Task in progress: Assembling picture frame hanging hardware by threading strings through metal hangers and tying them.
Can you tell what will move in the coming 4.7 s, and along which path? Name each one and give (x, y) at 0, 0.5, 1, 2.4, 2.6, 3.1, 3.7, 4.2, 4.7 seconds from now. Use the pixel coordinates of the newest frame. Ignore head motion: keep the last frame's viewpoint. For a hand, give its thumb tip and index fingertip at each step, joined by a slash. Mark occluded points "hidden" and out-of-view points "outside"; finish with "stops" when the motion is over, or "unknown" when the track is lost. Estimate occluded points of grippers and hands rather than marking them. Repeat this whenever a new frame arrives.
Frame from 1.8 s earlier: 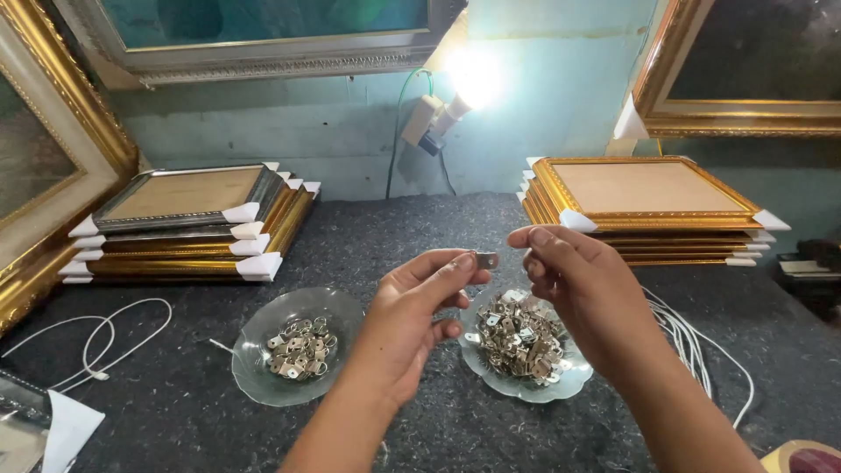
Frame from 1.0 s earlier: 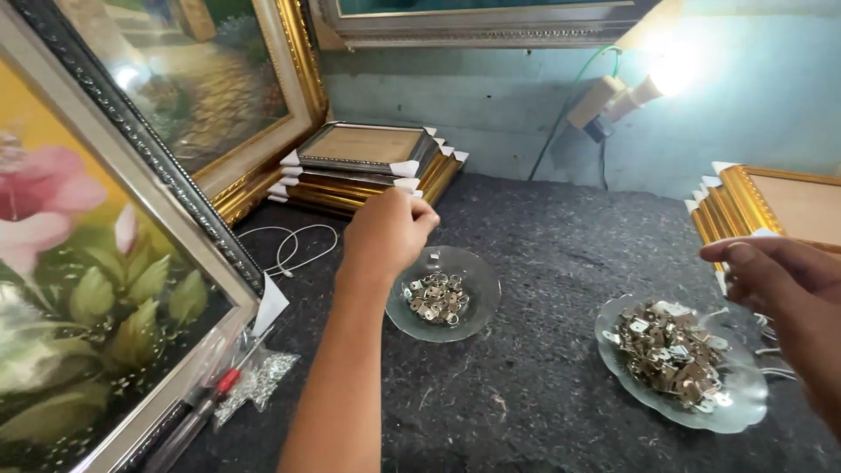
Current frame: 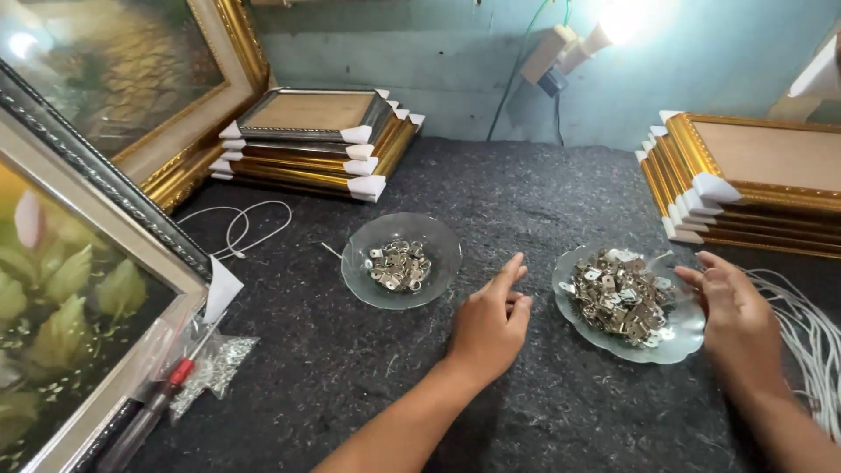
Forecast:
left hand: (526, 298)/(521, 256) (533, 317)/(545, 278) (533, 324)/(560, 286) (607, 298)/(616, 282) (591, 287)/(602, 268) (597, 293)/(609, 283) (606, 297)/(616, 290) (626, 311)/(625, 289) (607, 298)/(610, 293)
right hand: (712, 269)/(696, 255) (720, 270)/(699, 259) (694, 274)/(690, 262) (658, 281)/(646, 280) (641, 302)/(636, 303) (623, 318)/(633, 322) (633, 294)/(626, 298) (630, 293)/(620, 296) (669, 305)/(668, 292)

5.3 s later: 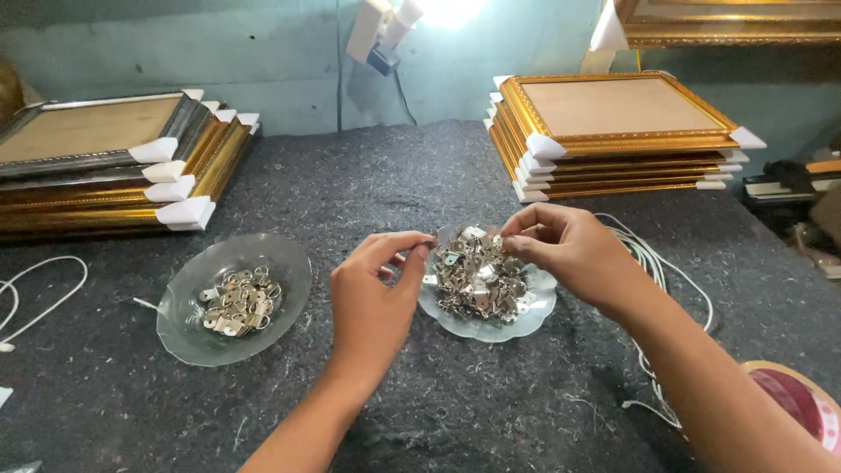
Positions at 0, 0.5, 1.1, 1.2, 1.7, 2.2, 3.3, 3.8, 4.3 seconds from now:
small metal hanger plate: (431, 244) (455, 240) (460, 255) (458, 253) (463, 246) (468, 240) stops
small metal wire ring: (498, 242) (493, 229) (479, 253) (475, 248) (473, 247) hidden hidden hidden hidden
left hand: (425, 252)/(433, 242) (450, 251)/(453, 254) (451, 258)/(456, 256) (445, 255)/(448, 250) (446, 252)/(454, 240) (455, 256)/(460, 243) (465, 261)/(471, 247) (455, 250)/(457, 260) (458, 258)/(468, 250)
right hand: (506, 244)/(502, 237) (504, 229)/(500, 220) (482, 263)/(476, 246) (479, 262)/(469, 231) (480, 255)/(481, 251) (475, 276)/(472, 210) (483, 256)/(482, 244) (506, 215)/(474, 227) (491, 241)/(483, 237)

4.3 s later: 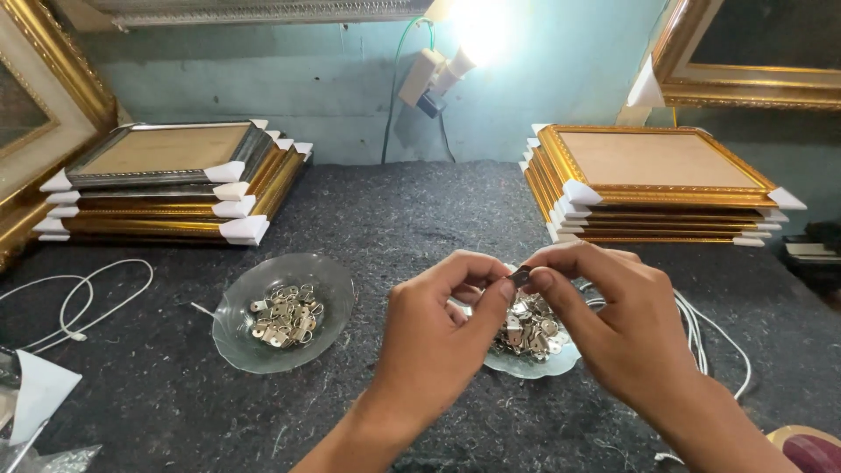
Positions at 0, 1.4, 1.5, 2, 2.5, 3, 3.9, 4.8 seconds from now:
small metal hanger plate: (519, 277) (527, 296) (526, 295) (517, 292) (515, 277) (505, 266) (512, 283) (504, 280)
left hand: (507, 289)/(516, 283) (520, 313)/(529, 285) (522, 315)/(525, 289) (520, 310)/(504, 291) (514, 291)/(507, 268) (502, 282)/(504, 259) (501, 293)/(514, 287) (496, 287)/(494, 302)
right hand: (538, 276)/(529, 273) (539, 301)/(536, 297) (537, 301)/(534, 297) (533, 291)/(530, 287) (538, 284)/(536, 280) (525, 300)/(517, 278) (518, 297)/(516, 281) (516, 291)/(512, 275)

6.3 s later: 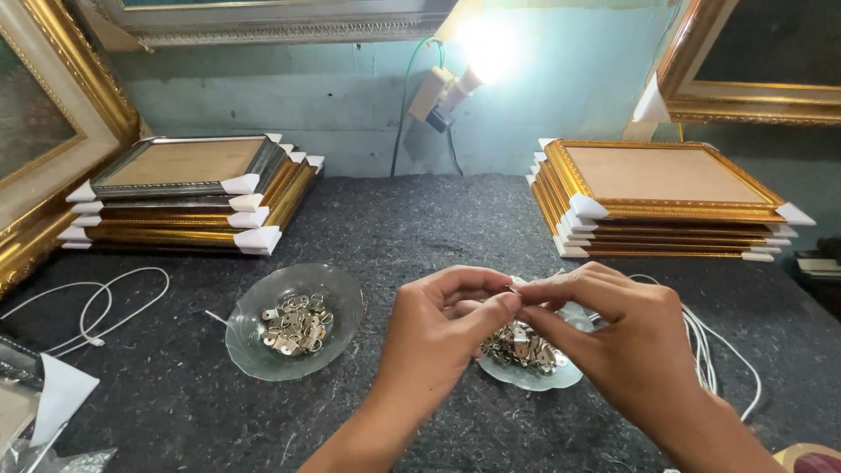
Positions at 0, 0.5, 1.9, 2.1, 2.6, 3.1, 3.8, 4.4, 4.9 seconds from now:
small metal hanger plate: (515, 290) (508, 299) (521, 289) (524, 290) (538, 309) (534, 295) (523, 278) (519, 287) (518, 296)
left hand: (518, 298)/(514, 292) (505, 318)/(514, 296) (500, 293)/(516, 283) (516, 297)/(515, 291) (524, 307)/(536, 306) (518, 306)/(524, 309) (518, 300)/(524, 287) (524, 306)/(516, 276) (514, 311)/(520, 279)
right hand: (520, 313)/(520, 299) (519, 308)/(519, 297) (539, 294)/(536, 289) (546, 292)/(536, 292) (544, 289)/(537, 303) (541, 284)/(535, 275) (533, 294)/(523, 275) (533, 294)/(532, 284) (535, 303)/(527, 284)

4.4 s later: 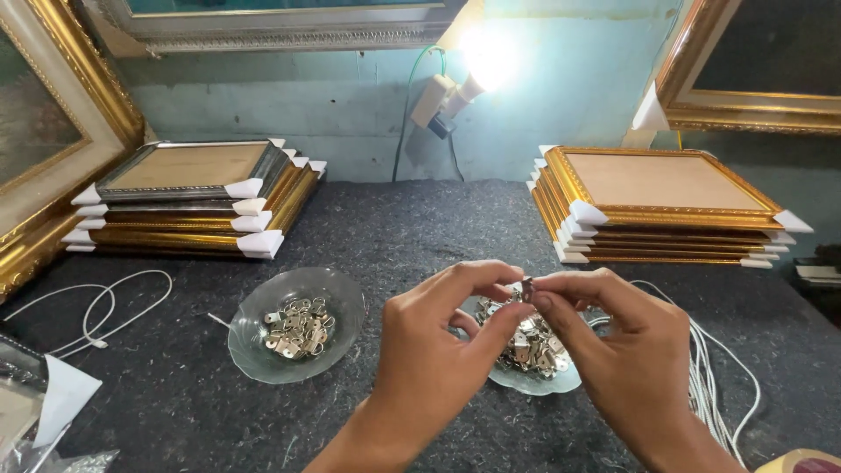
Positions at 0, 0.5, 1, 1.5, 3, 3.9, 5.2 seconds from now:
small metal hanger plate: (524, 290) (524, 299) (527, 300) (526, 300) (514, 311) (517, 306) (533, 301)
left hand: (531, 309)/(522, 280) (521, 314)/(527, 283) (528, 319)/(528, 290) (515, 304)/(521, 294) (499, 324)/(476, 345) (503, 319)/(483, 345) (528, 308)/(539, 277)
right hand: (538, 298)/(537, 288) (540, 307)/(532, 288) (538, 306)/(538, 295) (533, 311)/(530, 295) (523, 317)/(518, 309) (533, 306)/(540, 330) (544, 302)/(533, 314)

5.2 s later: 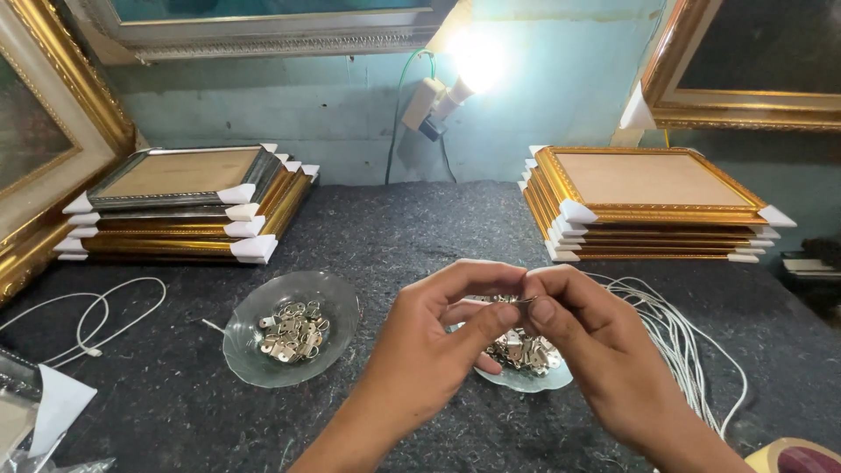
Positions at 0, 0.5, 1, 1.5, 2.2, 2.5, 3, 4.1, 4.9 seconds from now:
small metal hanger plate: (523, 302) (520, 292) (511, 291) (511, 291) (513, 293) (507, 291) (510, 296) (510, 307) (510, 323)
left hand: (517, 310)/(529, 279) (511, 299)/(510, 273) (505, 291)/(503, 295) (497, 289)/(511, 288) (518, 306)/(508, 293) (496, 296)/(506, 292) (499, 304)/(502, 304) (493, 323)/(486, 337) (497, 332)/(481, 337)
right hand: (534, 304)/(524, 315) (533, 288)/(518, 293) (518, 297)/(512, 303) (527, 301)/(526, 292) (530, 303)/(531, 302) (521, 307)/(525, 285) (527, 301)/(529, 296) (517, 315)/(514, 310) (512, 328)/(522, 357)

